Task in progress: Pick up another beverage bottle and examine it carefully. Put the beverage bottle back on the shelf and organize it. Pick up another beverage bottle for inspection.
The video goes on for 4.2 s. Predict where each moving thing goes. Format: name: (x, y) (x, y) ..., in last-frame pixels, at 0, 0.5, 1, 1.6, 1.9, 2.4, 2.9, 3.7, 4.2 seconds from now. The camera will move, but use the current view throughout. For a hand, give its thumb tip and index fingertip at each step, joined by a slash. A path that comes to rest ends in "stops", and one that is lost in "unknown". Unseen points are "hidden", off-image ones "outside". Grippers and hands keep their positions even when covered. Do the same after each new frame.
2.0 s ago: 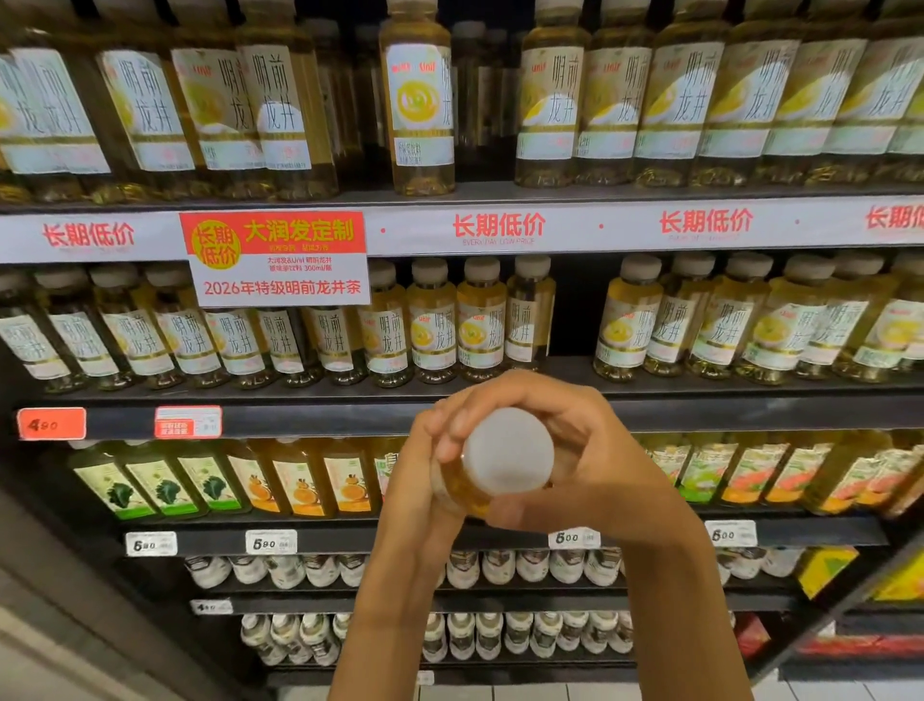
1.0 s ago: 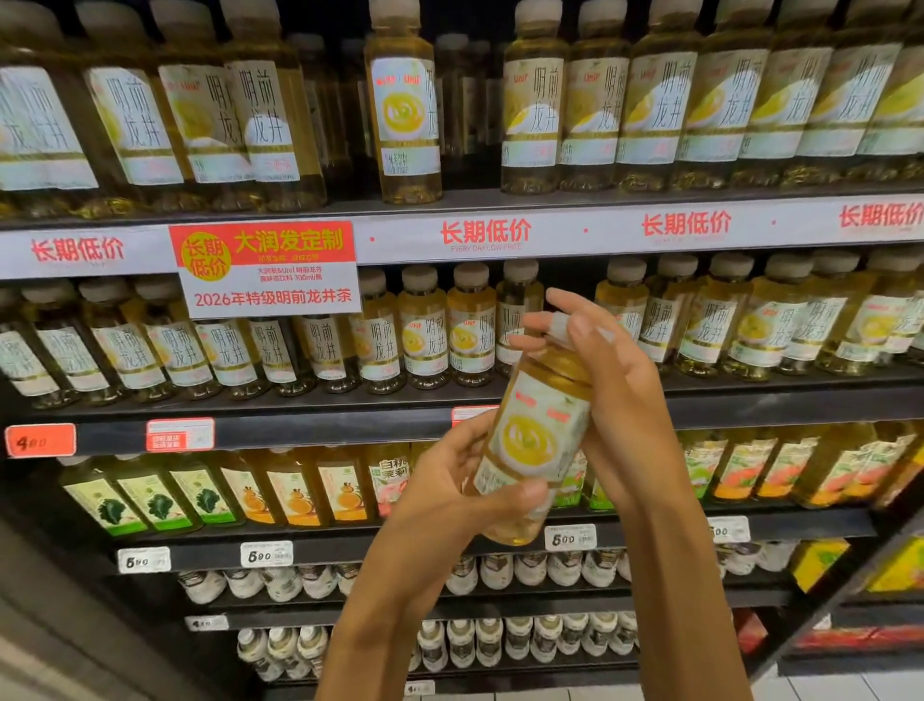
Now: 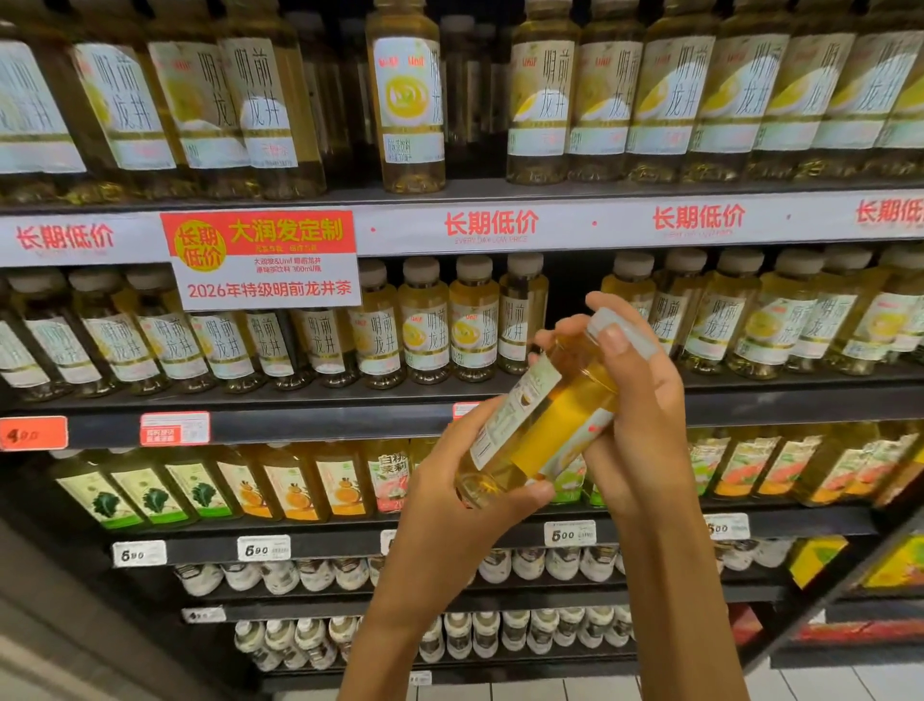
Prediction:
white-capped Longjing tea bottle: (552, 416) (532, 396) (514, 337) (523, 89) (503, 89) (483, 85) stops
white-capped Longjing tea bottle: (541, 88) (541, 88) (541, 88) (541, 88) (541, 88) (541, 88) (541, 88) (623, 71) (620, 284)
left hand: (559, 483)/(528, 397) (503, 426)/(524, 398) (541, 378)/(527, 337) (524, 145)/(485, 105) (514, 131)/(467, 104) (502, 143)/(452, 81) (501, 153)/(468, 92) (602, 183)/(544, 95) (641, 324)/(631, 318)
right hand: (591, 327)/(578, 299) (582, 283)/(539, 262) (519, 208)/(493, 201) outside outside (486, 28)/outside outside/(547, 11) outside (626, 164)/(578, 163)

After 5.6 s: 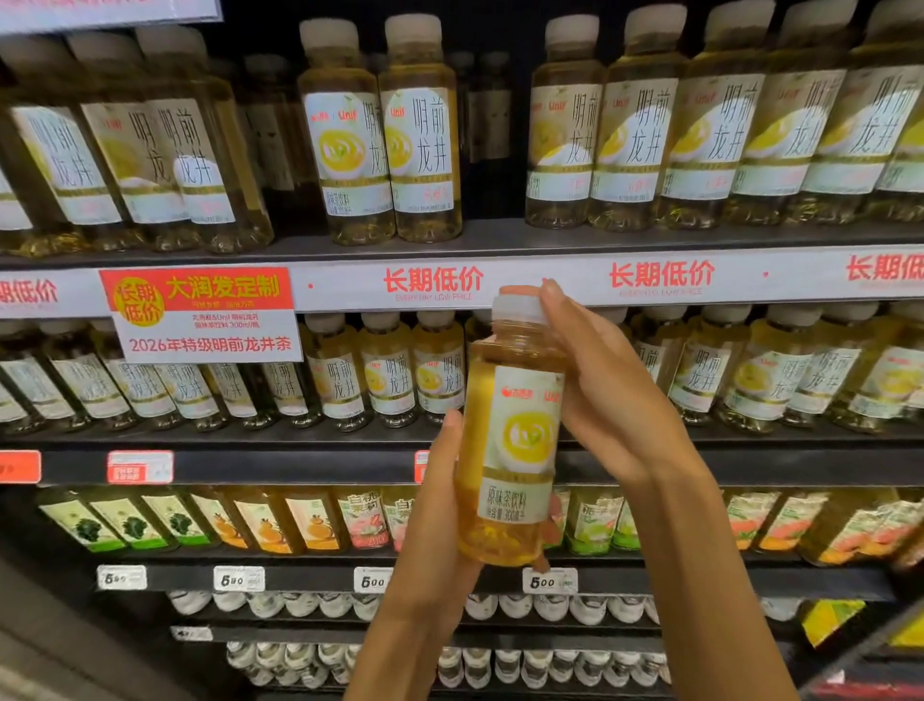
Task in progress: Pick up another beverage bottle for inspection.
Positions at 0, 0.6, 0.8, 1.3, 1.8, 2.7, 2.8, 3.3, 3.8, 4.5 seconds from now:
white-capped Longjing tea bottle: (513, 431) (535, 441) (538, 449) (528, 454) (525, 429) (551, 400) (544, 397) (539, 381) (541, 361) (537, 294)
left hand: (459, 408)/(551, 441) (491, 425)/(583, 454) (534, 457)/(599, 470) (537, 501)/(579, 485) (558, 512)/(539, 425) (507, 425)/(525, 385) (489, 411)/(530, 388) (506, 408)/(547, 391) (493, 401)/(531, 388) (565, 361)/(530, 300)
right hand: (538, 292)/(489, 295) (529, 313)/(490, 319) (531, 330)/(492, 353) (524, 321)/(491, 335) (509, 366)/(489, 321) (565, 284)/(530, 285) (571, 287)/(535, 285) (560, 267)/(524, 256) (557, 237)/(527, 222) (543, 161)/(525, 140)

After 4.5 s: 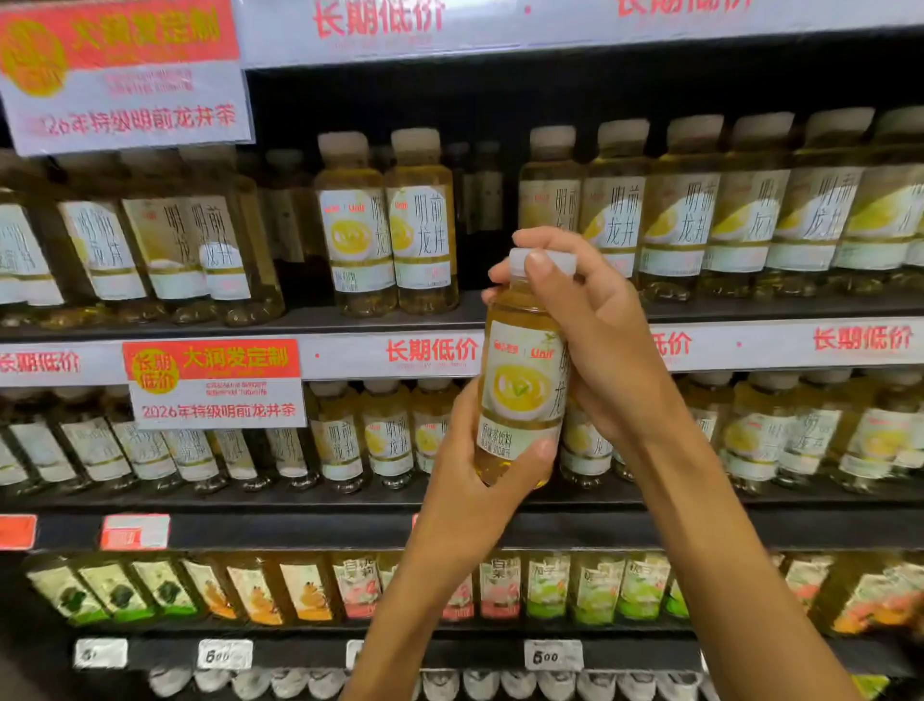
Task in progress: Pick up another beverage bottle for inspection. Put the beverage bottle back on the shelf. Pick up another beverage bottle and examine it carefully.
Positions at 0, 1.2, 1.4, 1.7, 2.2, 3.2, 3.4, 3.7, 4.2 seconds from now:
white-capped Longjing tea bottle: (525, 370) (499, 222) (491, 221) stops
white-capped Longjing tea bottle: (550, 199) (550, 199) (550, 199) (550, 199) (570, 208) (597, 366) (582, 376) (568, 405) (572, 417)
left hand: (553, 431)/(520, 370) (524, 276)/(469, 229) (510, 282)/(471, 228) (511, 282)/(479, 231) (548, 305)/(524, 257) (609, 414)/(627, 391) (575, 403)/(600, 391) (513, 377)/(640, 441) (513, 392)/(630, 442)
right hand: (528, 256)/(511, 237) (494, 174)/(518, 120) (486, 174)/(512, 142) (541, 152)/(551, 139) (552, 177)/(581, 135) (602, 218)/(557, 226) (580, 230)/(547, 231) (573, 241)/(515, 251) (574, 242)/(530, 245)

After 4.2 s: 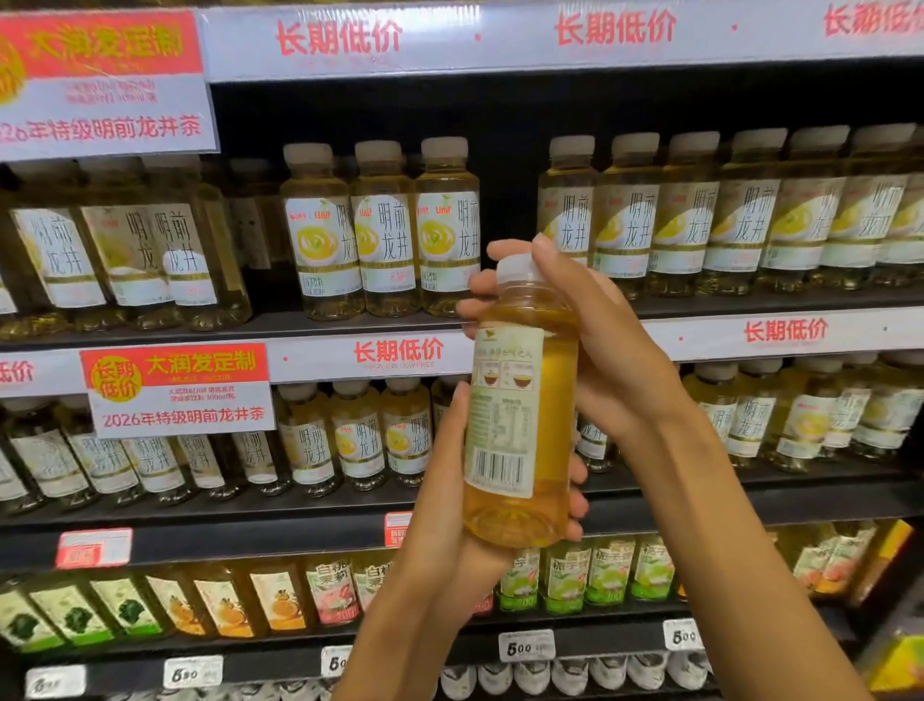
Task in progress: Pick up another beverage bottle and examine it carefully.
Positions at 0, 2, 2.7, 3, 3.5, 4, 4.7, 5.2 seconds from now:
white-capped Longjing tea bottle: (521, 402) (522, 412) (526, 375) (501, 380) (551, 375) (537, 357) (545, 357) (553, 245)
left hand: (474, 387)/(581, 429) (522, 401)/(603, 420) (568, 476)/(535, 389) (528, 437)/(499, 356) (558, 474)/(523, 390) (508, 364)/(549, 356) (584, 398)/(545, 357) (584, 318)/(527, 251)
right hand: (523, 247)/(484, 250) (501, 292)/(463, 317) (510, 287)/(488, 246) (499, 406)/(478, 313) (555, 314)/(513, 264) (578, 230)/(523, 247) (576, 233)/(539, 220) (559, 149)/(561, 125)

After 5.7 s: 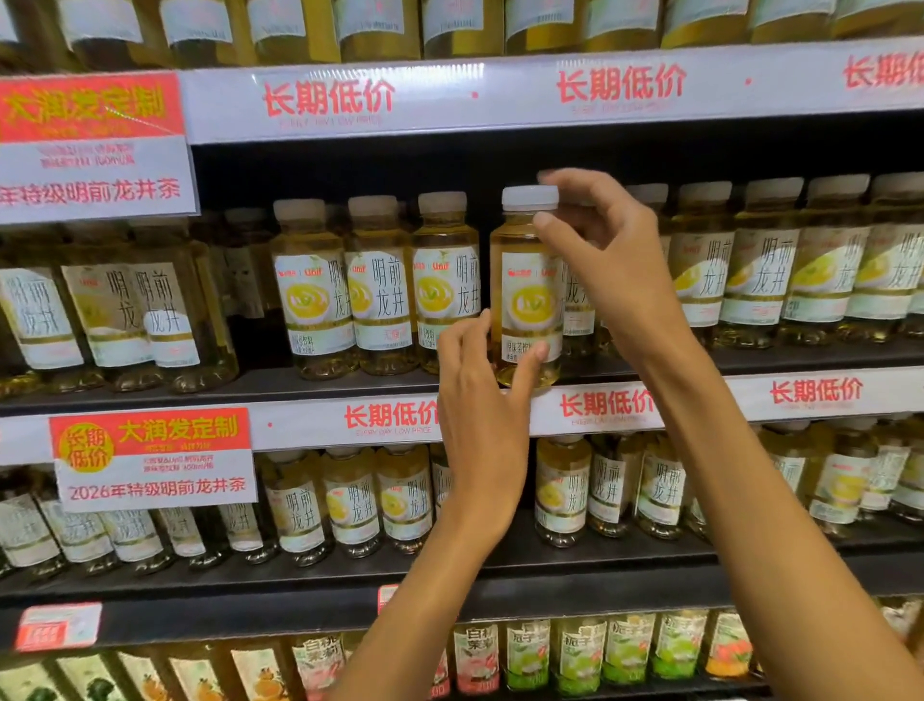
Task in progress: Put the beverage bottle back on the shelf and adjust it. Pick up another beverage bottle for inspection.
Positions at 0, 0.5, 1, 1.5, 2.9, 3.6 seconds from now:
white-capped Longjing tea bottle: (580, 306) (580, 306) (580, 306) (617, 280) (606, 476) (728, 543)
left hand: (542, 341)/(490, 304) (523, 356)/(495, 307) (542, 352)/(536, 313) (613, 371)/(547, 293) (563, 511)/(615, 493) (755, 558)/(763, 546)
right hand: (541, 217)/(544, 180) (517, 216)/(541, 192) (585, 221)/(601, 246) (628, 218)/(629, 185) (621, 353)/(584, 326) (736, 392)/(683, 410)

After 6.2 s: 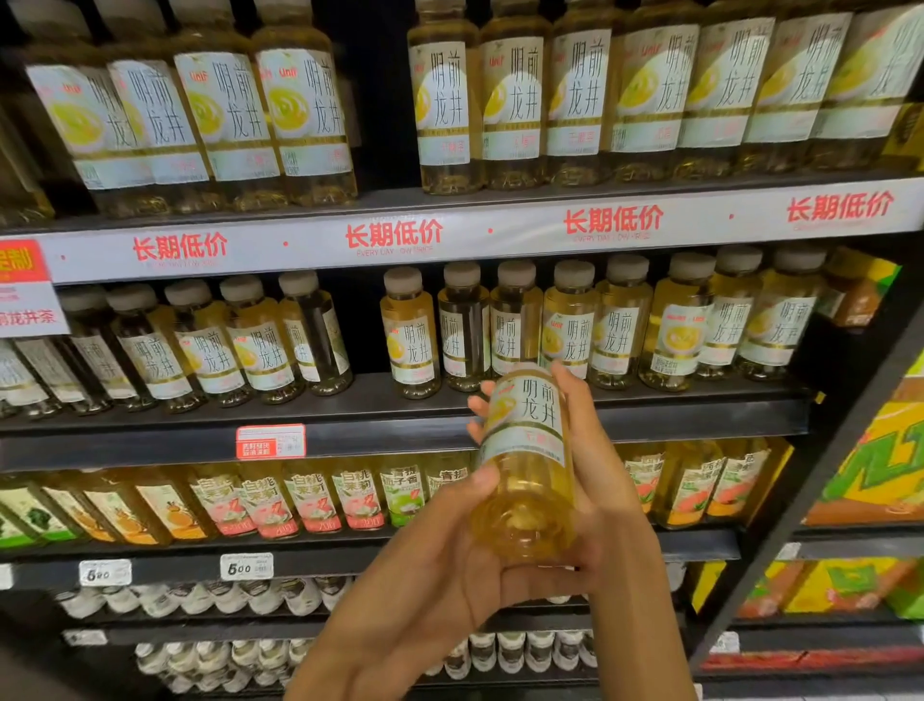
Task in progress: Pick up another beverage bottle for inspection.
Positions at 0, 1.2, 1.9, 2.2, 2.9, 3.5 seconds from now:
white-capped Longjing tea bottle: (523, 463) (512, 405) (509, 399) (523, 397) (523, 368) (529, 380)
left hand: (578, 418)/(605, 432) (522, 458)/(490, 375) (488, 417)/(515, 399) (480, 391)/(542, 393) (470, 367)/(522, 362) (483, 361)/(568, 403)
right hand: (543, 364)/(483, 384) (488, 427)/(498, 333) (523, 285)/(497, 266) (566, 248)/(496, 256) (527, 241)/(496, 223) (541, 233)/(509, 235)

